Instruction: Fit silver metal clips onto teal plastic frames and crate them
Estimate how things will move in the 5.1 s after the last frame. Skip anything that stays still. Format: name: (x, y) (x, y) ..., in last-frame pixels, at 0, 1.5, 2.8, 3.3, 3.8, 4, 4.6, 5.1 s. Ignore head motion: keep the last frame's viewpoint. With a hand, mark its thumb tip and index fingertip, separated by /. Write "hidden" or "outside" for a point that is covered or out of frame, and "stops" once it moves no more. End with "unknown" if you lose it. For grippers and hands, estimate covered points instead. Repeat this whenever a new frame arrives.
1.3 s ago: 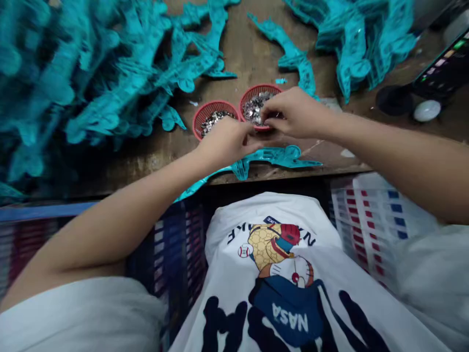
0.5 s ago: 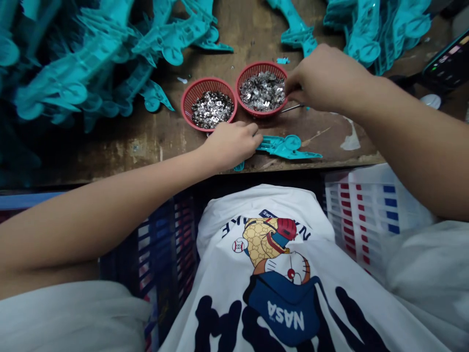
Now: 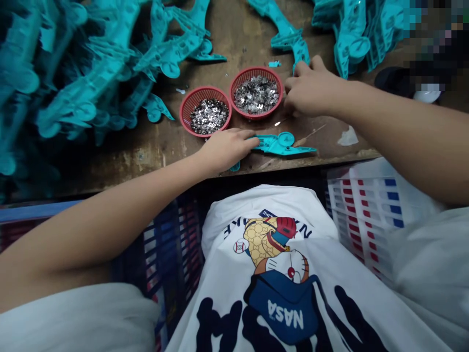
teal plastic frame: (236, 152) (236, 154) (236, 151) (237, 151) (239, 153) (238, 154) (232, 111) (287, 36)
teal plastic frame: (191, 38) (191, 38) (191, 38) (191, 38) (191, 38) (191, 38) (191, 38) (187, 29)
thin metal hand tool: hidden hidden (259, 114) hidden hidden hidden hidden (284, 122)
left hand: (245, 148)/(252, 148) (240, 149)/(244, 145) (244, 149)/(248, 145) (245, 149)/(249, 147) (245, 152)/(248, 152) (246, 151)/(248, 151) (244, 108)/(259, 103) (187, 61)/(186, 50)
right hand: (294, 112)/(291, 109) (268, 145)/(267, 145) (260, 118)/(252, 120) (277, 122)/(275, 123) (269, 148)/(268, 147) (273, 145)/(273, 149) (271, 114)/(255, 81) (291, 64)/(310, 46)

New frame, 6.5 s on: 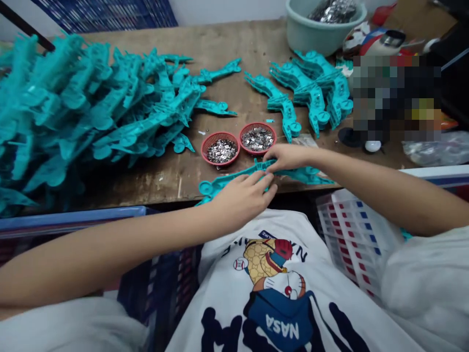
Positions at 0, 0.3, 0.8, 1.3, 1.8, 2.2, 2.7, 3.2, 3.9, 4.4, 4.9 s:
left hand: (251, 202)/(267, 191) (245, 185)/(256, 178) (236, 159)/(238, 159) (226, 149)/(228, 147) (253, 140)/(256, 136) (250, 150)/(251, 153) (250, 137)/(254, 129) (251, 141)/(247, 135) (220, 147)/(223, 148) (244, 141)/(238, 139) (262, 144)/(263, 148)
right hand: (265, 170)/(266, 169) (269, 153)/(265, 155) (258, 139)/(254, 139) (266, 138)/(256, 134) (259, 135)/(252, 138) (260, 142)/(257, 145) (248, 131)/(248, 132) (260, 140)/(261, 136) (276, 168)/(283, 165) (275, 167)/(278, 164) (263, 141)/(255, 142)

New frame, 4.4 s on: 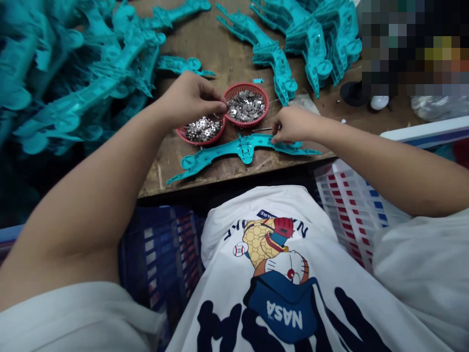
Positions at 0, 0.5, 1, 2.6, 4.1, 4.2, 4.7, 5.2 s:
teal plastic frame: (245, 148) (245, 148) (249, 147) (247, 147) (250, 141) (243, 116) (268, 49) (261, 46)
left hand: (227, 111)/(220, 108) (251, 112)/(252, 118) (252, 156)/(260, 148) (250, 150)/(260, 139) (260, 139)/(269, 132) (257, 118)/(270, 109) (254, 133)/(248, 139) (206, 97)/(208, 100)
right hand: (268, 140)/(270, 136) (251, 106)/(241, 110) (269, 135)/(262, 140) unknown

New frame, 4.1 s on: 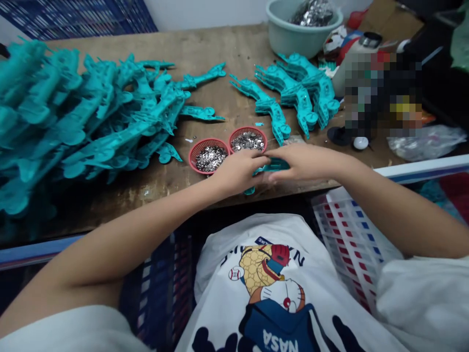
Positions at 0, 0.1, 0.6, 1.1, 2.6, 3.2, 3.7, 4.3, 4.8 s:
teal plastic frame: (251, 173) (247, 154) (269, 103) (264, 101) (267, 95) stops
left hand: (260, 172)/(268, 166) (258, 156)/(268, 149) (255, 167)/(250, 171) (218, 138)/(219, 139) (237, 205)/(239, 184) (237, 205)/(241, 184) (215, 155)/(214, 157) (218, 148)/(220, 151) (220, 148)/(224, 146)
right hand: (269, 170)/(264, 159) (274, 157)/(265, 141) (272, 121)/(286, 100) (267, 127)/(280, 99) (248, 147)/(245, 149) (245, 138)/(242, 142) (249, 133)/(243, 135) (263, 167)/(263, 166) (260, 173)/(261, 172)

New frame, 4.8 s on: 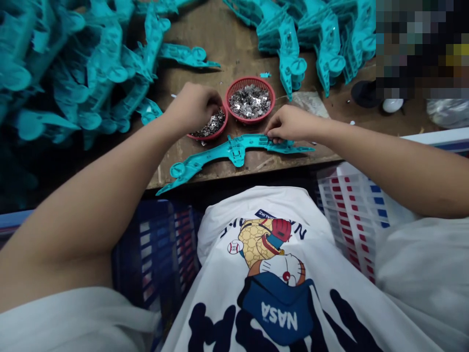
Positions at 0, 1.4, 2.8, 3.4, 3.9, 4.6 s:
left hand: (213, 106)/(219, 104) (247, 151)/(252, 150) (243, 148)/(255, 138) (247, 146)/(251, 145) stops
right hand: (262, 141)/(264, 140) (261, 136)/(255, 140) (280, 141)/(273, 144) (278, 142)/(276, 145) (257, 134)/(257, 133) (261, 136)/(257, 134)

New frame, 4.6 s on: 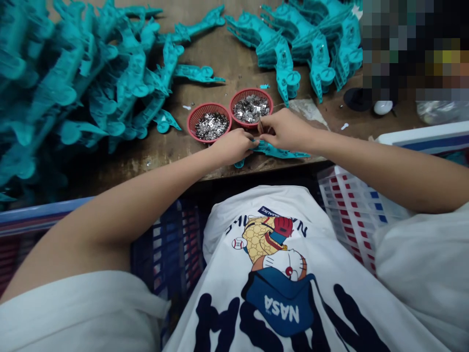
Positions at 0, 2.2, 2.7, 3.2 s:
teal plastic frame: hidden hidden (280, 97) (243, 132)
right hand: (262, 140)/(259, 138) (267, 149)/(264, 145) (264, 111)/(237, 89) (266, 129)/(255, 117)

